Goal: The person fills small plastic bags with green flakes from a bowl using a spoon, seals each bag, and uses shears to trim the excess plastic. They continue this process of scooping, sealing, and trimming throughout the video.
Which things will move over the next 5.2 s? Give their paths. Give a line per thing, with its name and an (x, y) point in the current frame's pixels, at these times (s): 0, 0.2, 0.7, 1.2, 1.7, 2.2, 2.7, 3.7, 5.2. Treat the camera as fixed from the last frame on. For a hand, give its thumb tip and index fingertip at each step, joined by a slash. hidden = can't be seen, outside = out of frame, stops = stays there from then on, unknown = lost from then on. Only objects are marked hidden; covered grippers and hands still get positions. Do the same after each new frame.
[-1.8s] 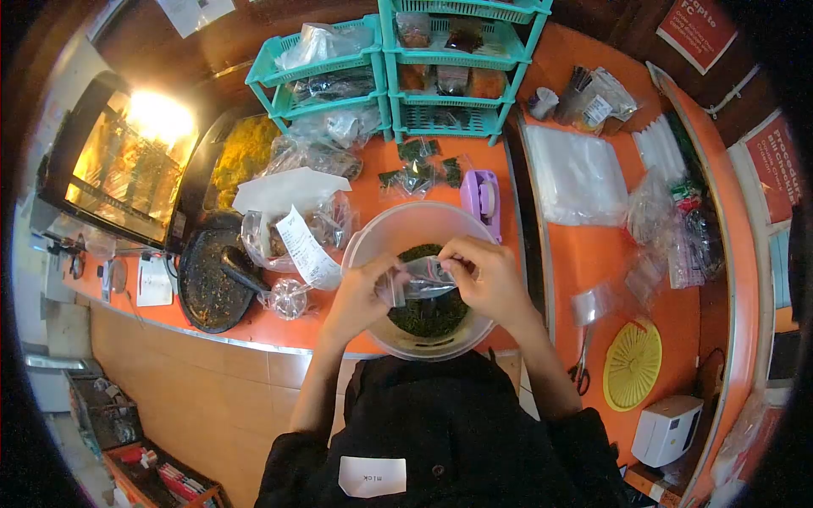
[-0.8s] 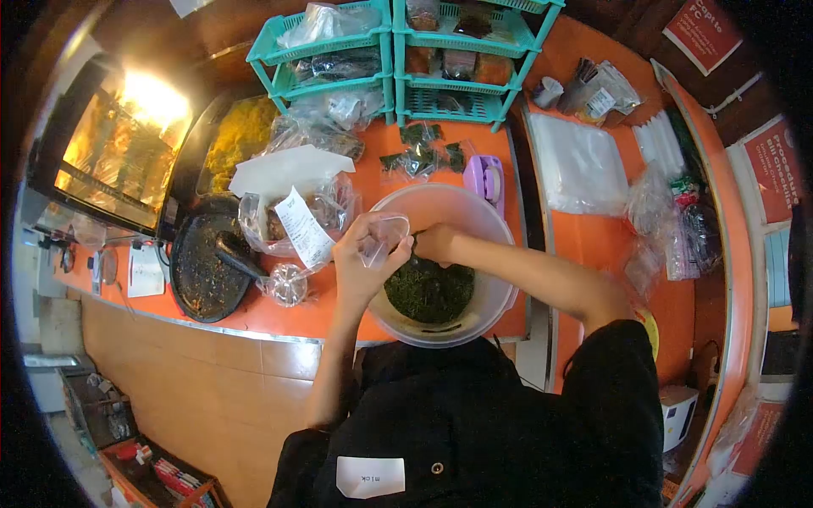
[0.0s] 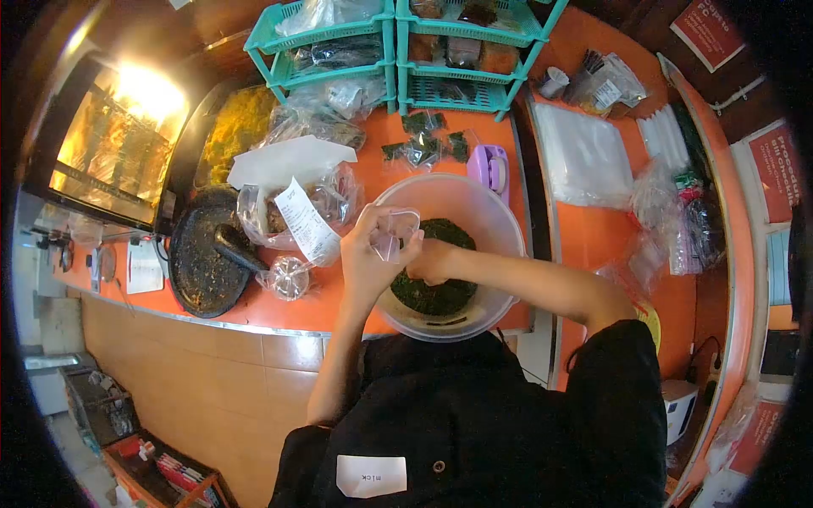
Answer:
small clear zip bag: (395, 231) (396, 229) (410, 242) (416, 241) (438, 244) (431, 242) (430, 242) (439, 247) (452, 248)
small clear zip bag: hidden hidden hidden hidden (388, 246) (379, 249) (392, 250) (404, 264) (399, 268)
dark spoon: (423, 259) (424, 264) (473, 214) (459, 232) hidden hidden hidden hidden hidden
left hand: (416, 234)/(399, 210) (417, 233)/(400, 210) (426, 255)/(409, 226) (432, 251)/(415, 226) (416, 231)/(414, 228) (407, 233)/(401, 229) (412, 235)/(408, 231) (417, 241)/(419, 241) (422, 240)/(421, 238)
right hand: (422, 276)/(422, 276) (429, 264)/(426, 268) (509, 208)/(499, 196) (489, 240)/(483, 219) (460, 228)/(465, 223) (452, 231)/(458, 226) (449, 235)/(454, 230) (439, 241)/(444, 231) (450, 243)/(457, 234)

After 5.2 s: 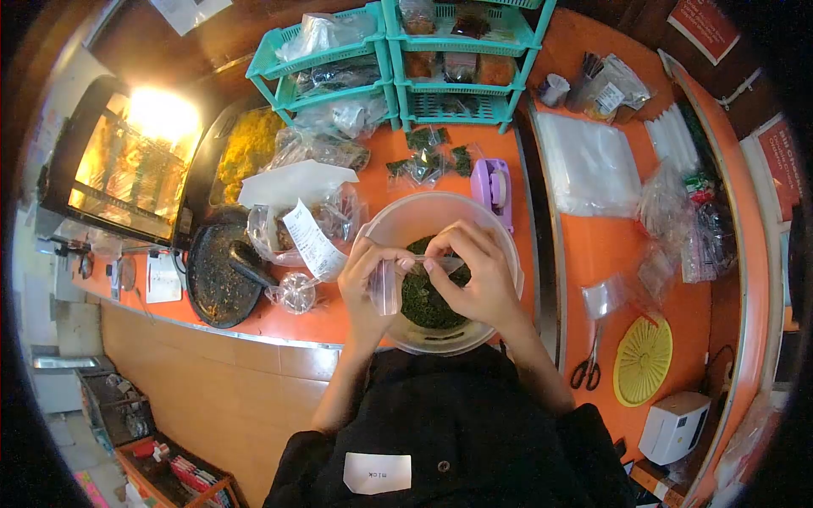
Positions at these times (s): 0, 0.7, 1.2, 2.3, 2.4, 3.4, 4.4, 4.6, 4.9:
small clear zip bag: (385, 287) (398, 287) (375, 262) (426, 261) (425, 261) (441, 268) (412, 255) (387, 248) (384, 246)
left hand: (407, 260)/(405, 259) (411, 267)/(405, 264) (399, 256)/(394, 237) (407, 266)/(391, 234) (427, 272)/(419, 265) (427, 285)/(418, 281) (421, 263)/(411, 233) (405, 253)/(382, 223) (406, 253)/(387, 241)
right hand: (432, 263)/(438, 254) (428, 265)/(431, 259) (437, 242)/(446, 240) (432, 282)/(441, 277) (429, 282)/(440, 277) (457, 266)/(470, 266) (450, 243)/(457, 246) (442, 250)/(441, 244) (455, 262)/(444, 257)

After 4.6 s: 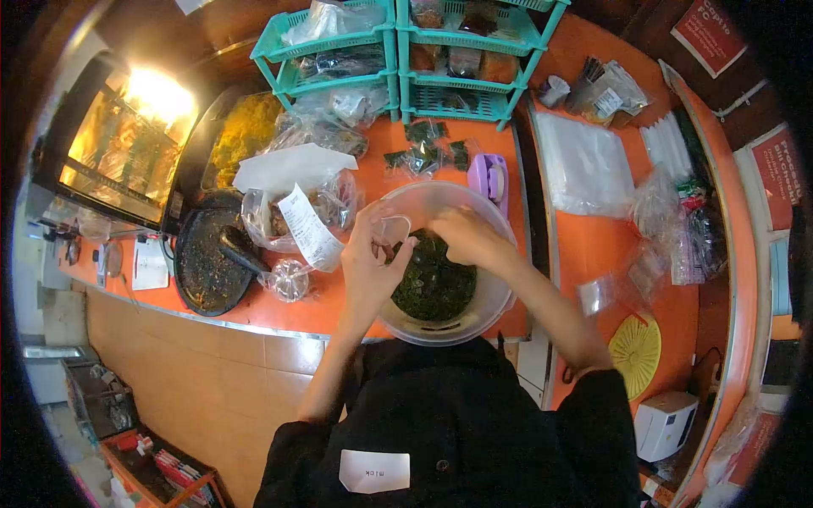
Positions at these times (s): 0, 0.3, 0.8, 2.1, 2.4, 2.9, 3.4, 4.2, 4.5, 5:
small clear zip bag: (390, 234) (392, 231) (389, 228) (420, 252) (406, 249) (424, 247) (422, 255) (426, 261) (425, 259) (438, 210)
dark spoon: hidden hidden hidden (443, 240) (445, 229) hidden hidden hidden hidden (416, 239)
left hand: (408, 239)/(386, 208) (408, 239)/(391, 226) (406, 241)/(389, 239) (429, 265)/(420, 218) (410, 253)/(402, 215) (422, 239)/(413, 229) (403, 242)/(402, 239) (411, 252)/(415, 251) (407, 250)/(410, 249) (419, 180)/(415, 174)
right hand: (440, 240)/(440, 234) (451, 254)/(440, 249) (410, 264)/(396, 260) (473, 240)/(460, 227) (489, 243)/(486, 228) (443, 238)/(447, 229) (447, 245)/(452, 241) (432, 253)/(437, 248) (438, 251)/(445, 246) (489, 226)/(501, 231)

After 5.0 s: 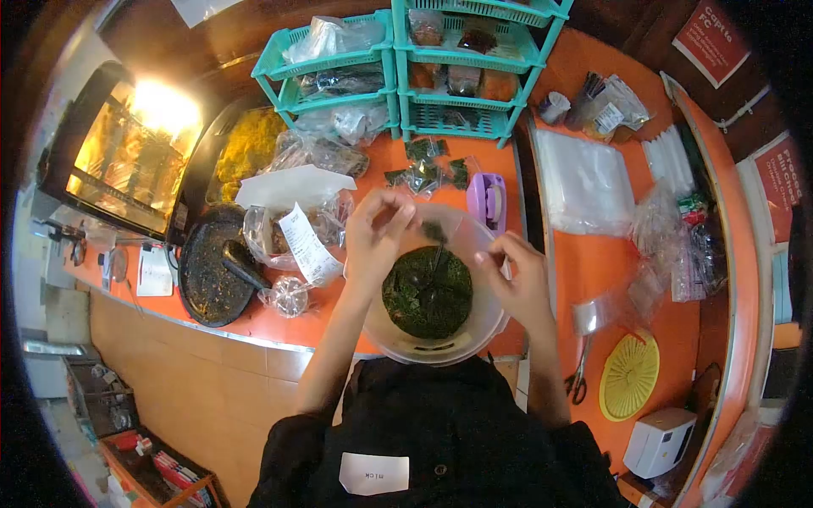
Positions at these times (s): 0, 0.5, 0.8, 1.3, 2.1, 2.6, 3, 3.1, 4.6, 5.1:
small clear zip bag: (433, 232) (434, 219) (434, 212) (434, 212) (434, 212) (434, 212) (429, 221) (432, 181) hidden hidden
bunch of small packets of green flakes: (426, 168) (426, 168) (417, 168) (414, 178) (427, 121) (450, 118) stops
clear pack of small zip bags: (592, 315) (592, 315) (592, 315) (592, 315) (592, 315) (592, 315) (592, 315) (592, 315) (592, 315) (594, 335)
left hand: (410, 208)/(407, 202) (385, 235)/(391, 205) (346, 250)/(353, 223) (342, 249)/(349, 229) (343, 247)/(350, 226) (345, 245)/(351, 224) (345, 246)/(350, 227) (345, 247)/(349, 228) (557, 330)/(575, 302) (570, 345)/(595, 309)
right hand: (478, 253)/(491, 258) (478, 197)/(483, 182) (416, 186)/(436, 140) (404, 203)/(398, 167) (419, 100)/(428, 96) (446, 124)/(461, 109) (431, 235)/(426, 221) (431, 198)/(431, 190) (603, 325)/(605, 326) (605, 345)/(609, 341)

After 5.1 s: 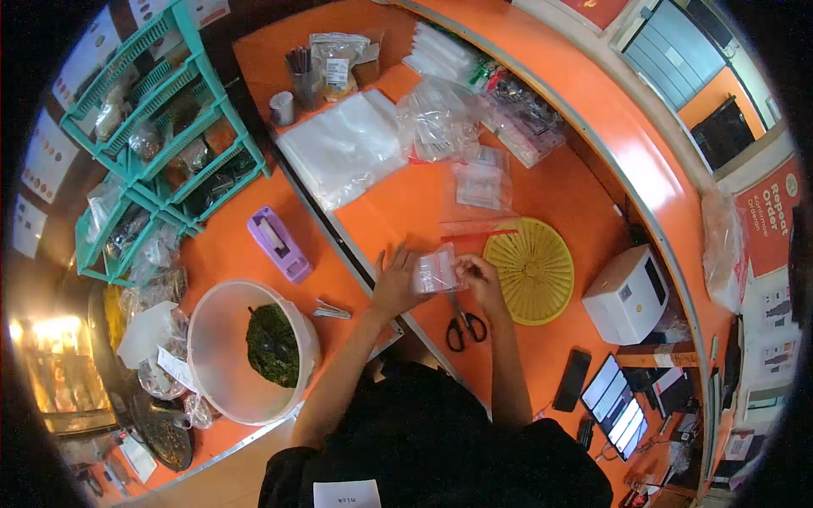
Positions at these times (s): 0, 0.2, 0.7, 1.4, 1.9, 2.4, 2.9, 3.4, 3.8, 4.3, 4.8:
clear pack of small zip bags: (436, 272) (439, 278) (434, 283) (434, 283) (437, 280) (438, 280) (439, 279) (410, 293) (373, 310) stops
stack of red-striped zip bags: hidden hidden hidden hidden (452, 273) (467, 265) (495, 254) (390, 292) (245, 359) (182, 393) (192, 374)
left hand: (424, 296)/(419, 247) (433, 300)/(426, 262) (432, 305)/(424, 266) (433, 304)/(424, 265) (434, 303)/(422, 266) (433, 302)/(421, 265) (437, 298)/(417, 258) (403, 288)/(422, 281) (229, 338)/(239, 292) (182, 375)/(173, 374) (197, 372)/(181, 332)
right hand: (457, 271)/(456, 266) (457, 275)/(455, 269) (450, 286)/(452, 275) (443, 280)/(451, 272) (463, 269)/(469, 263) (477, 259)/(480, 259) (504, 253)/(510, 245) (393, 287)/(389, 259) (243, 315)/(242, 310) (199, 311)/(195, 307) (206, 319)/(207, 316)

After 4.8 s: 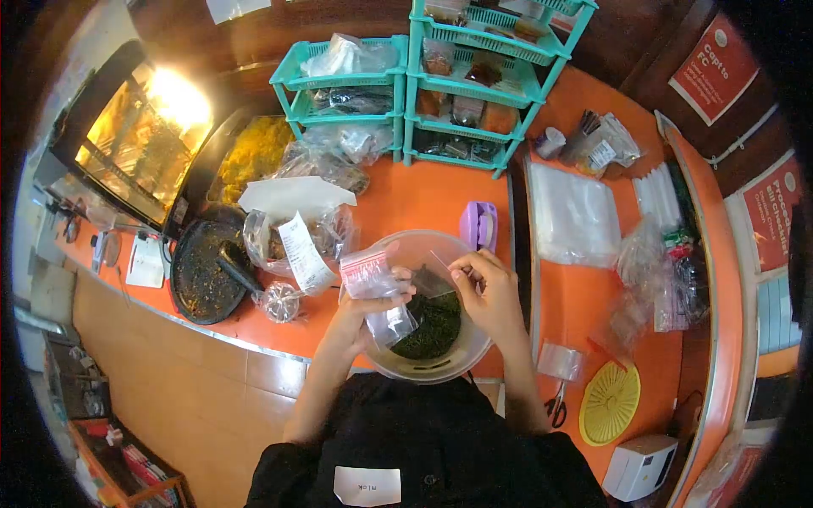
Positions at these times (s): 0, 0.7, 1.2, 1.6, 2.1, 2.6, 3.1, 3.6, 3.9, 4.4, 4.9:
stack of red-striped zip bags: (377, 295) (373, 300) (380, 312) (402, 316) (403, 323) (400, 327) (394, 315) (393, 326) (398, 323) (398, 301) (391, 292)
small clear zip bag: (436, 276) (427, 273) (425, 274) (418, 281) (426, 310) (428, 316) (415, 295) (421, 317) (420, 313) (419, 291) (430, 299)
left hand: (399, 303)/(393, 249) (386, 302)/(388, 277) (384, 312)/(389, 282) (425, 298)/(418, 301) (420, 313)/(419, 310) (419, 314)/(420, 321) (415, 305)/(412, 308) (416, 317)/(416, 319) (416, 316)/(413, 320) (415, 304)/(405, 279) (407, 300)/(403, 256)
right hand: (456, 270)/(456, 268) (455, 277)/(456, 276) (452, 281)/(452, 281) (429, 300)/(434, 302) (428, 313)/(430, 315) (423, 323)/(430, 323) (422, 309)/(434, 310) (418, 324)/(429, 327) (421, 318)/(428, 321) (438, 291)/(442, 288) (453, 301)/(446, 291)

